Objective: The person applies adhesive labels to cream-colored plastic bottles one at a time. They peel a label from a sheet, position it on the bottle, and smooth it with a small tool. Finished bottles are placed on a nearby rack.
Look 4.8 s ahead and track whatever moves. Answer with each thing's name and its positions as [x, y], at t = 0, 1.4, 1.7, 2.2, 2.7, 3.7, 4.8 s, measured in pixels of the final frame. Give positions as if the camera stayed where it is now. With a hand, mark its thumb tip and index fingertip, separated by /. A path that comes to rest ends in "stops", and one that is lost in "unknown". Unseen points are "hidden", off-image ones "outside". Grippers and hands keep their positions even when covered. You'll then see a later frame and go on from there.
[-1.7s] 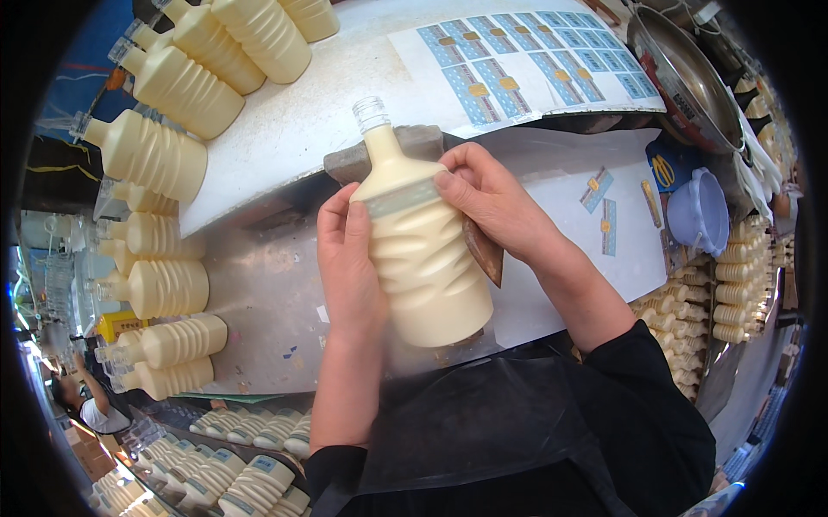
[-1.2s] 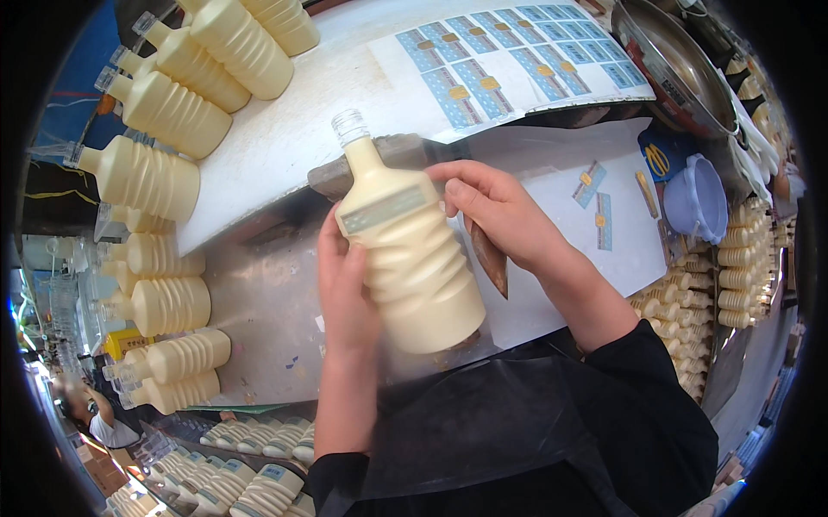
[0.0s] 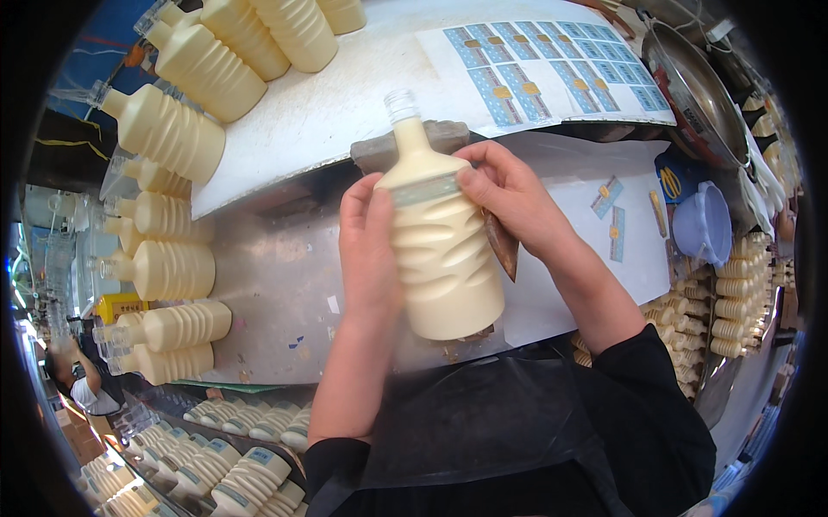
cream ribbed bottle: [439, 238] [444, 248] [442, 257] [442, 241] [441, 240] [434, 238] [426, 238]
brown flat scraper: [503, 246] [418, 127] [391, 134] [477, 135] [464, 134] [466, 126] [630, 163]
small blue barcode label: [649, 98] [649, 98] [649, 98] [649, 98] [649, 98] [649, 98] [629, 102]
left hand: [374, 189]/[383, 179] [363, 194]/[397, 175] [362, 189]/[399, 173] [383, 190]/[392, 177] [375, 189]/[389, 178] [376, 197]/[387, 178] [428, 289]/[369, 242]
right hand: [465, 168]/[454, 161] [428, 143]/[422, 96] [415, 148]/[406, 104] [482, 135]/[485, 99] [478, 130]/[474, 97] [478, 135]/[481, 100] [637, 125]/[633, 110]

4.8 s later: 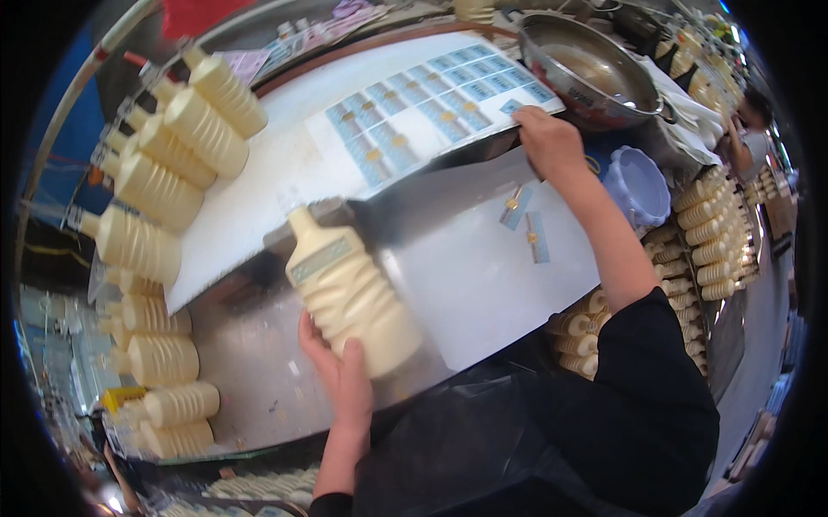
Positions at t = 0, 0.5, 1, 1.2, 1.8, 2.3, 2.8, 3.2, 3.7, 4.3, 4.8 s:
brown flat scraper: [534, 165] [508, 234] [465, 324] [445, 361] [448, 360] [446, 355] [446, 359] [443, 358] [391, 332] [382, 333] [382, 355]
small blue barcode label: [514, 109] [372, 350] [377, 347] [378, 344] [378, 345] [379, 346] [379, 346] [379, 346] [371, 349] stops
left hand: [355, 337]/[304, 308] [351, 345]/[318, 314] [364, 340]/[324, 314] [366, 343]/[321, 316] [376, 345]/[321, 317] [369, 346]/[322, 318] [376, 343]/[324, 316] [386, 348]/[325, 318] [391, 345]/[324, 318] [330, 344]/[321, 315] [341, 332]/[322, 312]
right hand: [531, 126]/[523, 114] [419, 338]/[401, 333] [424, 357]/[417, 345] [403, 330]/[409, 290] [395, 335]/[403, 291] [388, 326]/[400, 295] [390, 333]/[401, 295] [391, 322]/[402, 295] [400, 321]/[384, 303] [391, 344]/[383, 311] [397, 343]/[377, 334]

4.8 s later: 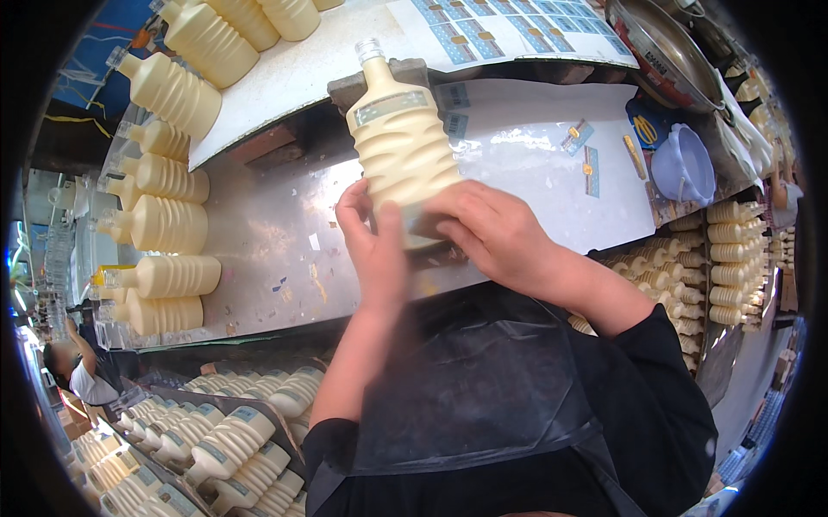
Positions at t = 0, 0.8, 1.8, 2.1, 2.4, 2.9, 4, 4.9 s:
brown flat scraper: [431, 225] [424, 205] [438, 232] [448, 205] [469, 206] [454, 171] [450, 173] [446, 118]
small blue barcode label: [417, 221] [425, 216] [423, 215] [420, 217] [428, 218] [428, 214] [431, 217] [440, 214]
left hand: [382, 202]/[364, 182] [351, 212]/[368, 184] [375, 222]/[365, 190] [411, 231]/[370, 196] [411, 233]/[371, 195] [399, 195]/[362, 176] [423, 233]/[393, 198] [411, 236]/[369, 200]
right hand: [449, 217]/[434, 197] [448, 227]/[428, 201] [449, 237]/[447, 224] [450, 204]/[455, 184] [474, 192]/[480, 174] [469, 178]/[466, 160] [459, 191]/[453, 170] [453, 96]/[450, 82]

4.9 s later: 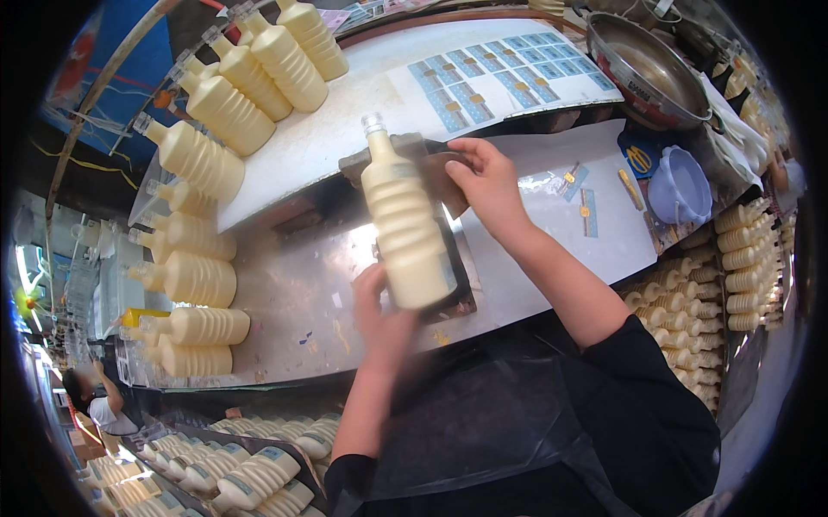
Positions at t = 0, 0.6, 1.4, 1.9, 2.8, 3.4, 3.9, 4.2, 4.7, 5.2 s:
brown flat scraper: [448, 182] [491, 283] [591, 295] [607, 281] [618, 318] [520, 323] [475, 228] [468, 226] [461, 230] [453, 233]
gold strip label: [631, 190] [631, 190] [631, 190] [616, 206] [609, 261] [469, 251] [397, 188] [392, 185] stops
left hand: [423, 292]/[383, 262] [431, 292]/[388, 252] [414, 276]/[363, 245] [418, 277]/[368, 244] [451, 294]/[428, 268] [458, 257]/[451, 248] [369, 196]/[372, 200] [371, 192]/[370, 199] [373, 189]/[364, 198] [371, 182]/[361, 179]
right hand: [452, 161]/[449, 147] [464, 222]/[456, 206] [600, 254]/[597, 237] [621, 240]/[618, 229] [611, 282]/[610, 276] [485, 260]/[470, 231] [423, 175]/[428, 189] [419, 174]/[426, 185] [420, 171]/[429, 180] [406, 174]/[422, 171]

